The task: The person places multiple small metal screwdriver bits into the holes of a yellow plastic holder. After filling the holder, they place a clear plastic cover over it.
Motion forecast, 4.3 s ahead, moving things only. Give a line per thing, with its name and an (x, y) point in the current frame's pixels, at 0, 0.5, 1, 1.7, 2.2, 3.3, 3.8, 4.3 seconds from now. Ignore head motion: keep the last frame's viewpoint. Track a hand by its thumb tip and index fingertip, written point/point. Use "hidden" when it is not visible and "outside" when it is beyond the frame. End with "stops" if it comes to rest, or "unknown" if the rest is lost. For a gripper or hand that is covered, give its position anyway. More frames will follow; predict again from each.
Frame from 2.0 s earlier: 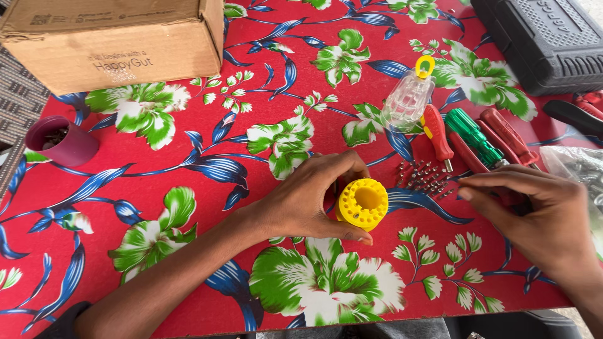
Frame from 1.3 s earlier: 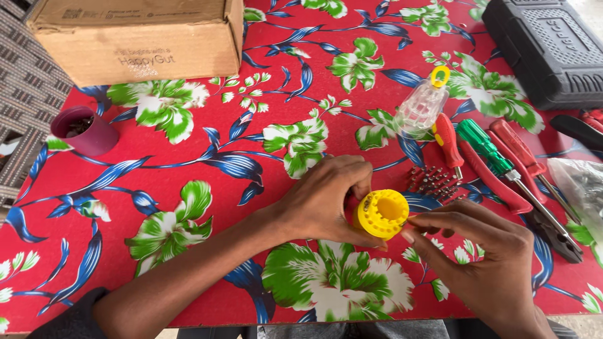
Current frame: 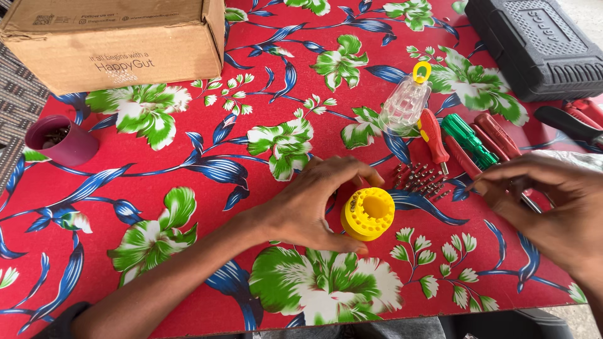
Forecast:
small metal screwdriver bit: hidden (453, 181) (447, 183) (466, 184) (387, 222) hidden hidden hidden
left hand: (364, 254)/(379, 181) (367, 250)/(383, 198) (378, 255)/(360, 196) (368, 253)/(377, 195) (379, 248)/(361, 190) (382, 243)/(347, 189) (381, 242)/(345, 191) (383, 243)/(351, 191)
right hand: (482, 190)/(481, 176) (468, 188)/(467, 176) (462, 193)/(458, 178) (481, 195)/(481, 183) (397, 231)/(398, 210) (406, 223)/(404, 208) (476, 195)/(477, 184) (465, 195)/(466, 182)

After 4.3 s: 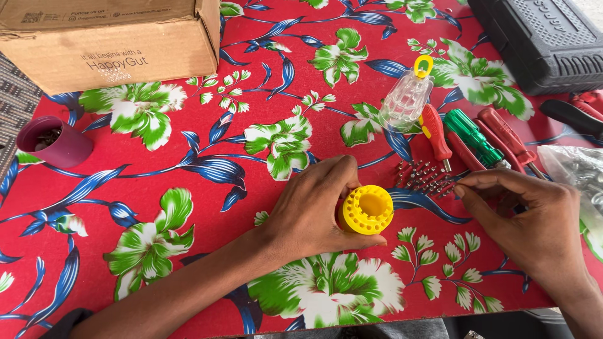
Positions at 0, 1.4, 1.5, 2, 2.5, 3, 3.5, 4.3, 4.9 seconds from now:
yellow plastic bit holder: (367, 210) (367, 212) (366, 213) (366, 213) (368, 214) (368, 214) (367, 212) (366, 212) (345, 182)
red and yellow screwdriver handle: (434, 134) (434, 134) (434, 134) (434, 134) (434, 134) (434, 134) (433, 122) (439, 74) (429, 90)
green-handled screwdriver: (474, 137) (474, 137) (474, 137) (474, 137) (474, 137) (474, 137) (460, 122) (480, 65) (476, 96)
red-handled pliers: (489, 165) (489, 165) (489, 165) (489, 165) (489, 165) (489, 165) (529, 134) (572, 101) hidden
dark red-handled screwdriver: (506, 135) (506, 135) (506, 135) (506, 135) (506, 135) (506, 135) (511, 113) hidden hidden
left hand: (382, 242)/(349, 190) (383, 245)/(349, 192) (382, 246)/(349, 192) (383, 245)/(349, 192) (386, 243)/(353, 191) (385, 244)/(352, 192) (384, 243)/(351, 191) (386, 247)/(350, 194) (332, 186)/(368, 165)
right hand: (466, 193)/(467, 179) (465, 202)/(462, 187) (502, 167)/(509, 153) (469, 179)/(464, 159) (461, 184)/(457, 166) (468, 180)/(460, 161) (462, 178)/(443, 142) (471, 107)/(462, 75) (464, 102)/(488, 75)

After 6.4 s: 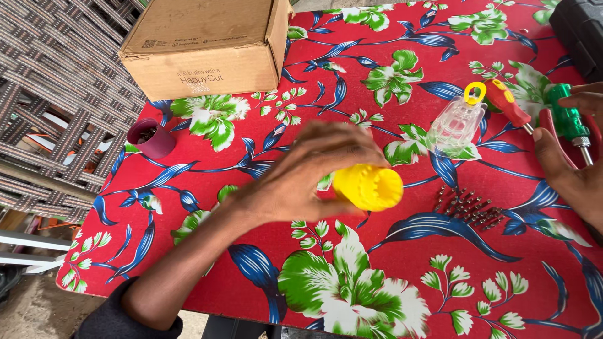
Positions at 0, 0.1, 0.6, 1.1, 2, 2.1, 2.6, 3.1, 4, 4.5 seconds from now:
yellow plastic bit holder: (368, 187) (379, 192) (366, 183) (378, 214) (385, 210) stops
small metal screwdriver bit: hidden hidden hidden hidden hidden hidden hidden (487, 199) (428, 213) (420, 206)
left hand: (355, 215)/(380, 164) (371, 226)/(387, 166) (372, 213)/(380, 159) (386, 247)/(388, 189) (392, 244)/(398, 180) (393, 243)/(399, 182) (398, 243)/(399, 183) (396, 243)/(395, 181) (393, 243)/(393, 186) (389, 242)/(393, 184)
right hand: (541, 127)/(567, 107) (539, 129)/(565, 104) (546, 129)/(571, 107) (554, 147)/(567, 159) (506, 194)/(493, 178) (505, 192)/(491, 178) (496, 210)/(499, 199) (494, 206)/(498, 197) (445, 214)/(449, 202) (434, 212)/(435, 196)

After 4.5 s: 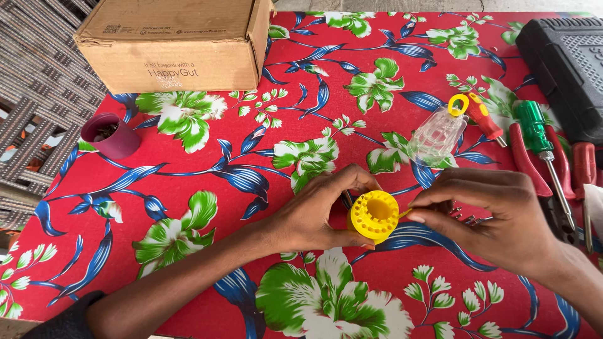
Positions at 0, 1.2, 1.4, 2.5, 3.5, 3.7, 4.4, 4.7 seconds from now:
small metal screwdriver bit: hidden hidden hidden hidden (430, 197) (415, 210) (410, 212) (408, 213)
left hand: (373, 248)/(378, 191) (371, 244)/(381, 190) (371, 243)/(382, 191) (372, 240)/(388, 185) (373, 244)/(382, 191) stops
right hand: (417, 219)/(419, 204) (410, 229)/(412, 206) (422, 220)/(418, 204) (425, 223)/(414, 215) (459, 192)/(451, 188) (440, 222)/(437, 203) (424, 221)/(424, 200) (419, 224)/(419, 204)

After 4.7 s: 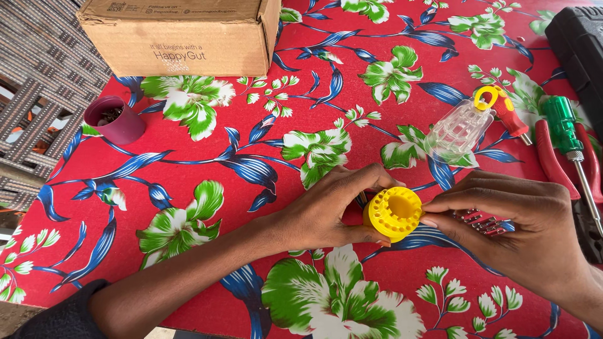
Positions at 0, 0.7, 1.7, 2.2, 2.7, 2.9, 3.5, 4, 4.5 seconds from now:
yellow plastic bit holder: (393, 214) (393, 214) (390, 214) (388, 218) (361, 191) (307, 172) (353, 190) (399, 216) (403, 216)
left hand: (385, 247)/(396, 190) (387, 247)/(400, 190) (386, 247)/(396, 191) (384, 253)/(392, 195) (360, 229)/(359, 167) (315, 209)/(308, 142) (358, 224)/(357, 157) (416, 267)/(411, 188) (416, 259)/(416, 183)
right hand: (433, 224)/(434, 204) (465, 223)/(438, 215) (427, 225)/(426, 205) (480, 202)/(472, 192) (429, 157)/(416, 147) (373, 127)/(360, 123) (446, 125)/(435, 116) (480, 202)/(466, 174) (467, 198)/(458, 182)

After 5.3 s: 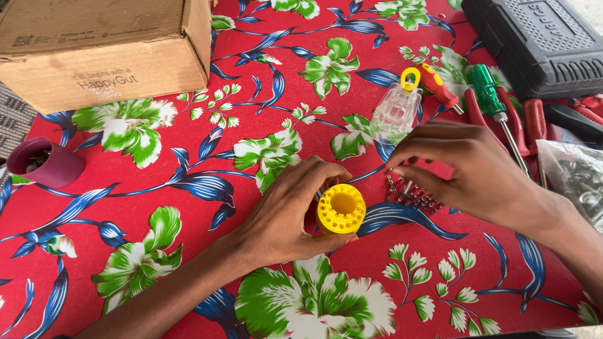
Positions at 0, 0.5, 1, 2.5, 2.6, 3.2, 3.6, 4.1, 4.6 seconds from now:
yellow plastic bit holder: (341, 210) (343, 205) (342, 203) (339, 204) (339, 204) (341, 203) (338, 201) (334, 199) (333, 200)
small metal screwdriver bit: (387, 170) (370, 198) hidden hidden hidden hidden hidden hidden hidden
left hand: (353, 241)/(347, 175) (345, 236)/(349, 175) (336, 236)/(347, 173) (347, 232)/(339, 177) (346, 232)/(341, 177) (345, 232)/(341, 174) (339, 231)/(342, 172) (327, 231)/(340, 168) (346, 234)/(340, 167)
right hand: (400, 177)/(391, 162) (381, 204)/(375, 188) (408, 162)/(398, 149) (383, 201)/(375, 189) (382, 203)/(373, 191) (372, 211)/(368, 196) (399, 170)/(394, 157) (394, 191)/(385, 173) (399, 185)/(391, 169)

